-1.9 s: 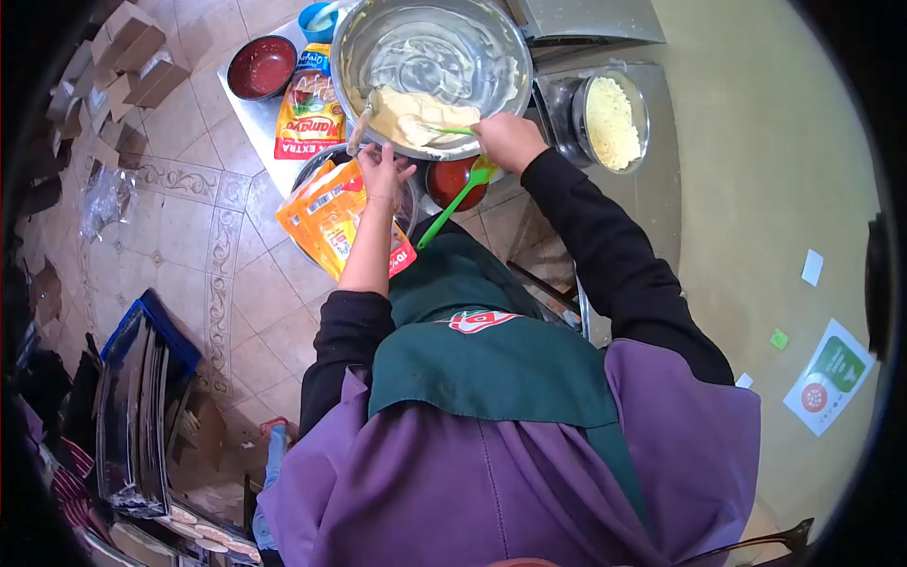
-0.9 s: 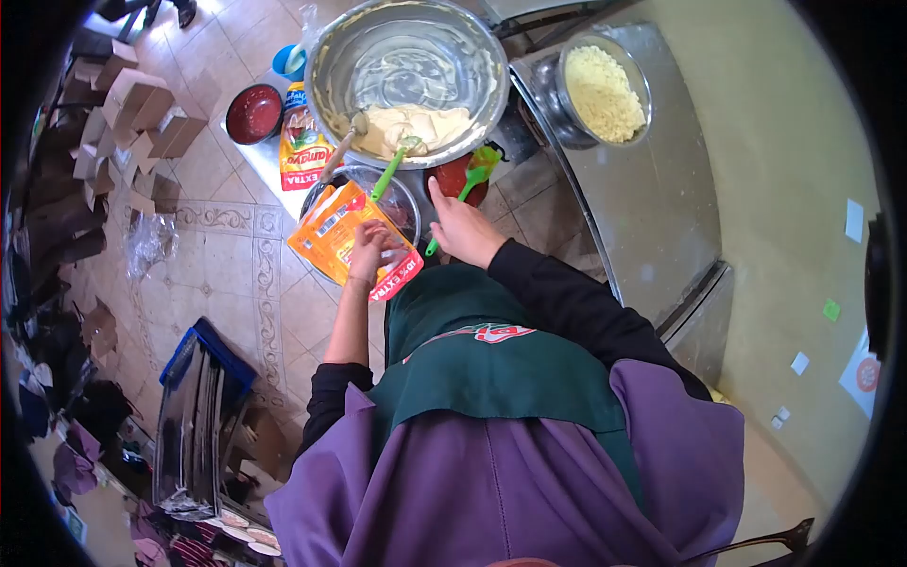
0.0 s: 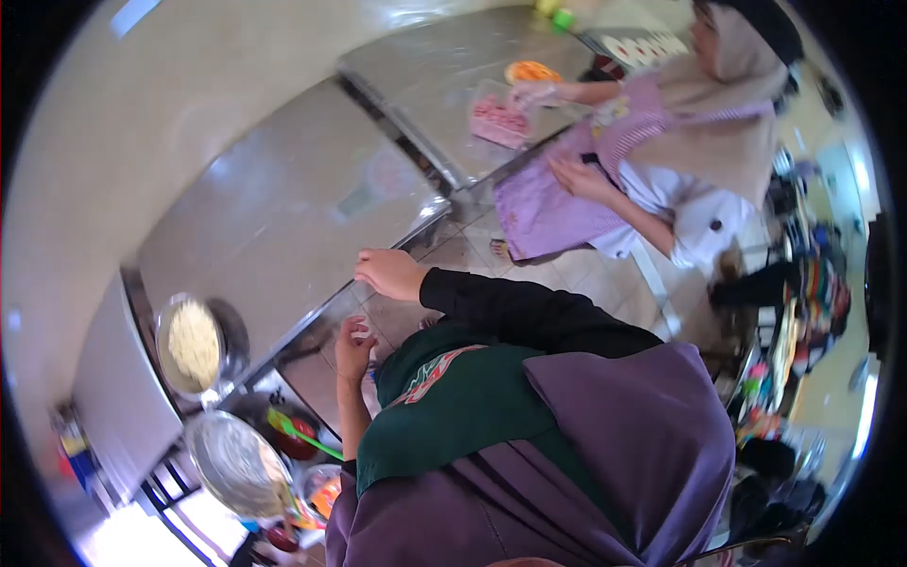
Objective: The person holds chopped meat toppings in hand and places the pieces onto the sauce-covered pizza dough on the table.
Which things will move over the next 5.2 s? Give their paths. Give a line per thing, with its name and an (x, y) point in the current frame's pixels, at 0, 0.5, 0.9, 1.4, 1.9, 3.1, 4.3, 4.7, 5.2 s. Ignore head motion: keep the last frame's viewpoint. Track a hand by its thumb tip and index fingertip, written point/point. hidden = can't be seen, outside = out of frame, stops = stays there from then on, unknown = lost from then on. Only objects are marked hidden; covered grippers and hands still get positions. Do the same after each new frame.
left hand: (373, 335)/(363, 318) (416, 304)/(417, 292) (489, 305)/(490, 297) (608, 306)/(607, 298) (649, 293)/(649, 288) (645, 219)/(638, 213) (606, 207)/(601, 211) (642, 105)/(638, 108) (632, 84)/(617, 87)
right hand: (361, 280)/(366, 278) (519, 282)/(525, 289) (636, 356)/(636, 351) (674, 333)/(673, 334) (667, 332)/(673, 325) (701, 246)/(699, 249) (692, 234)/(692, 238) (688, 212)/(685, 215) (675, 134)/(671, 134)

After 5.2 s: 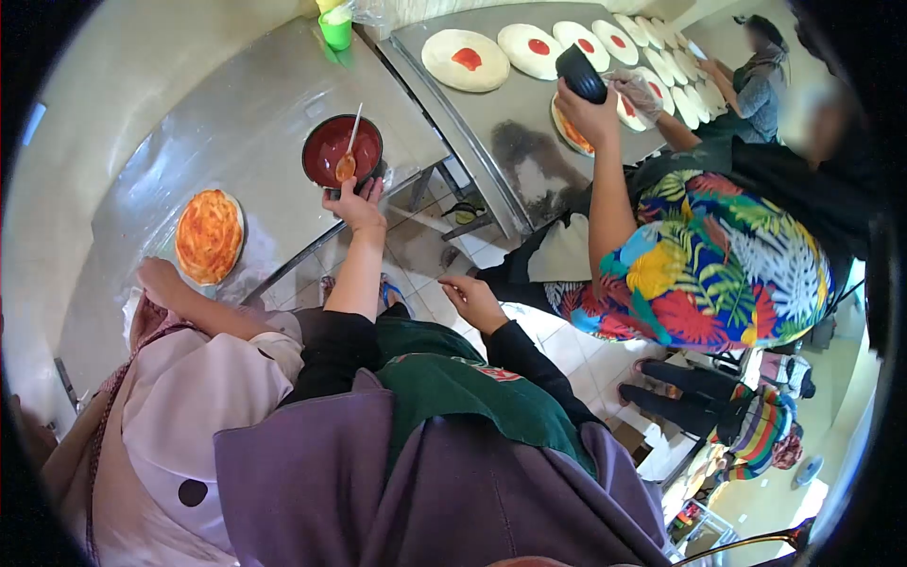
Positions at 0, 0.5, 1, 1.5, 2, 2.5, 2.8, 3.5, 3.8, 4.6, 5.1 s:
red and black sauce bowl with spoon: (343, 153) (329, 110) (327, 79) (318, 72) stops
sauce-covered pizza dough: (571, 128) (571, 128) (571, 128) (571, 128) (571, 128) (571, 128) (571, 128) (552, 122) (542, 124) (321, 165) (317, 169)
left hand: (351, 176)/(330, 184) (332, 126)/(312, 129) (320, 95)/(301, 102) (309, 90)/(305, 93) (407, 129)/(415, 135) (545, 167)/(550, 167) (591, 171)/(609, 165) (519, 76)/(538, 90) (504, 86)/(527, 96) (248, 168)/(280, 164) (201, 211)/(223, 175)
right hand: (446, 289)/(443, 284) (447, 258)/(444, 251) (464, 219)/(461, 214) (472, 207)/(475, 200) (544, 111)/(517, 104) (486, 132)/(489, 101) (555, 79)/(520, 80) (595, 82)/(571, 92) (582, 83)/(550, 90) (364, 119)/(355, 129) (347, 116)/(347, 118)

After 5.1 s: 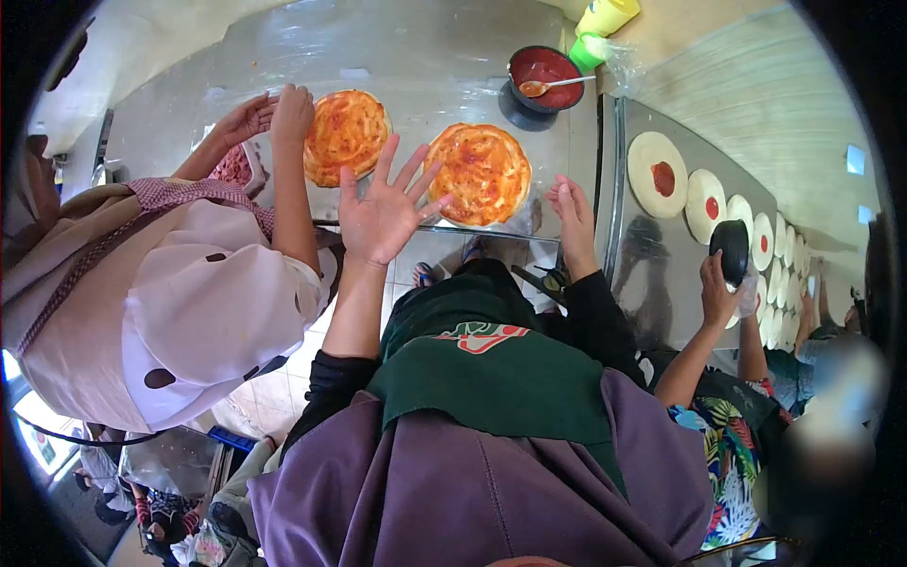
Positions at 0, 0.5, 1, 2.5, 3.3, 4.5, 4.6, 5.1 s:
left hand: (347, 165)/(401, 138) (287, 202)/(357, 131) (206, 367)/(287, 267) unknown
right hand: (564, 186)/(556, 178) (554, 216)/(546, 189) (548, 241)/(542, 204) unknown

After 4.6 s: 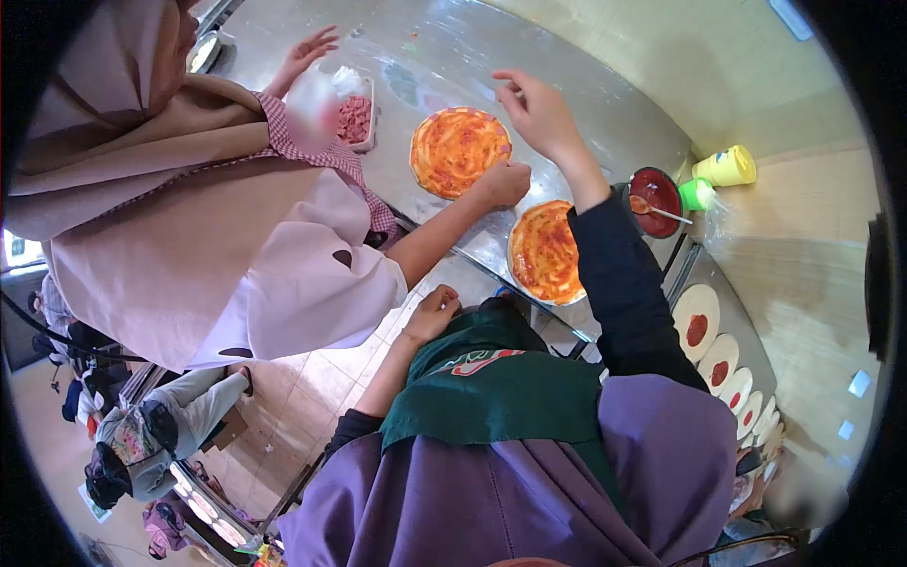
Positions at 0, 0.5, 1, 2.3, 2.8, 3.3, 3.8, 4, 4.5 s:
left hand: (457, 302)/(455, 297) (449, 292)/(446, 286) (457, 278)/(456, 270) (431, 302)/(431, 294) (424, 307)/(424, 301) (421, 317)/(421, 312) (416, 314)/(417, 309) stops
right hand: (503, 90)/(499, 81) (485, 99)/(484, 91) (552, 175)/(550, 164) (380, 94)/(378, 88) (344, 108)/(340, 105) (343, 132)/(342, 130) (364, 142)/(354, 133) (359, 140)/(351, 135) (358, 139)/(358, 139)

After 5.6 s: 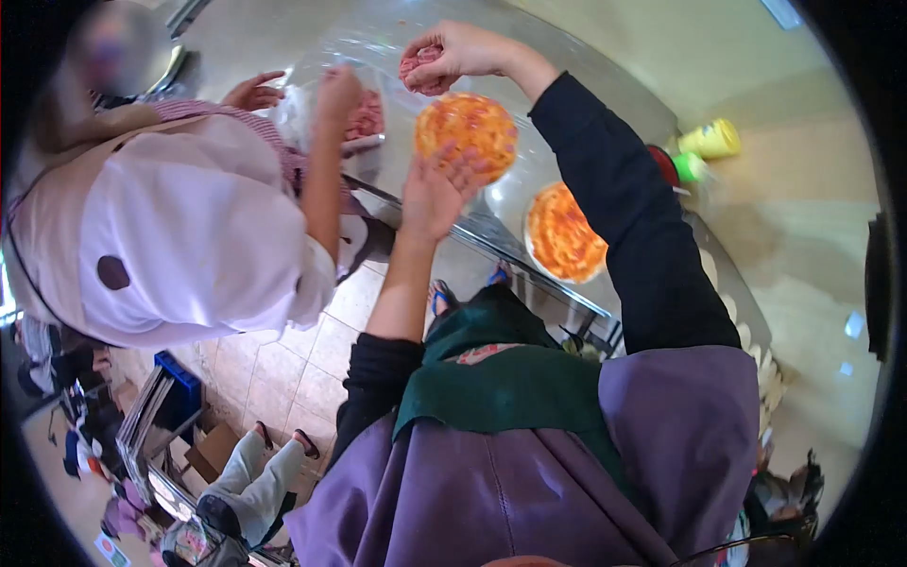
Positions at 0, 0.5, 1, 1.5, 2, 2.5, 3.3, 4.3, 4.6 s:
handful of chopped meat: (422, 71) (533, 181) (542, 186) (552, 175) (546, 183) (491, 241) (488, 262) (474, 207) (475, 221)
small piece of chopped meat: hidden hidden hidden hidden (588, 172) (570, 258) (571, 253) (595, 231) (595, 239)
left hand: (425, 152)/(460, 146) (519, 153)/(551, 145) (532, 163)/(553, 159) (538, 156)/(556, 152) (529, 164)/(550, 160) (480, 219)/(501, 219) (480, 240)/(500, 243) (458, 186)/(482, 183) (461, 201)/(484, 200)
right hand: (408, 81)/(403, 73) (532, 200)/(531, 185) (557, 198)/(552, 176) (578, 161)/(566, 147) (597, 171)/(584, 154) (570, 259)/(570, 256) (569, 258)/(568, 251) (598, 227)/(595, 221) (594, 237)/(594, 230)

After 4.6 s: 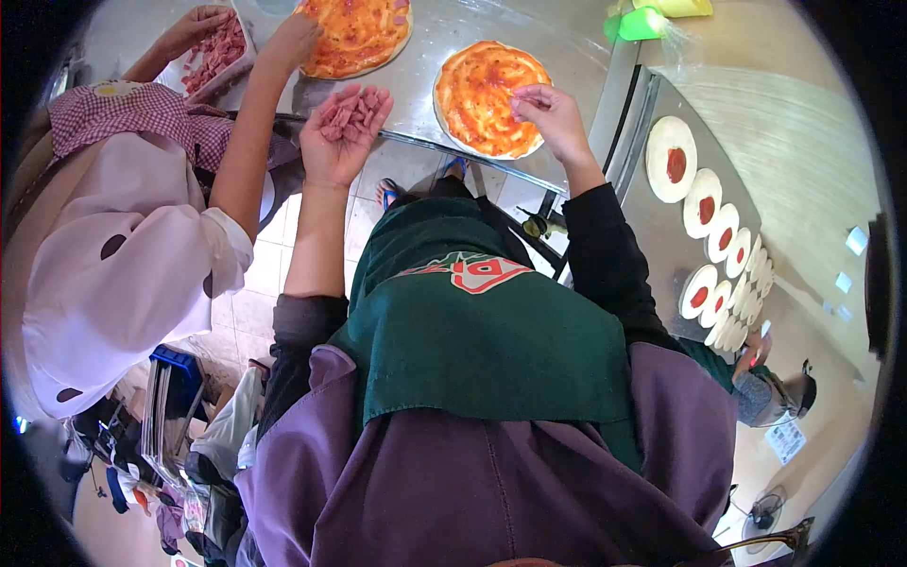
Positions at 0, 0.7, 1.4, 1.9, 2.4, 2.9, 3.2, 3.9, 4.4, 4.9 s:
handful of chopped meat: (349, 115) (436, 180) (454, 186) hidden hidden hidden (328, 118) (368, 149) (373, 147) (375, 135)
small piece of chopped meat: (517, 105) (499, 84) (517, 92) (532, 93) (536, 100) (541, 108) (523, 98) (478, 76) (453, 60) (480, 54)
left hand: (328, 98)/(352, 89) (424, 156)/(453, 157) (441, 158)/(469, 163) (317, 71)/(348, 58) unknown
right hand: (515, 103)/(515, 94) (498, 87)/(492, 81) (515, 92)/(509, 86) (528, 97)/(526, 87) unknown

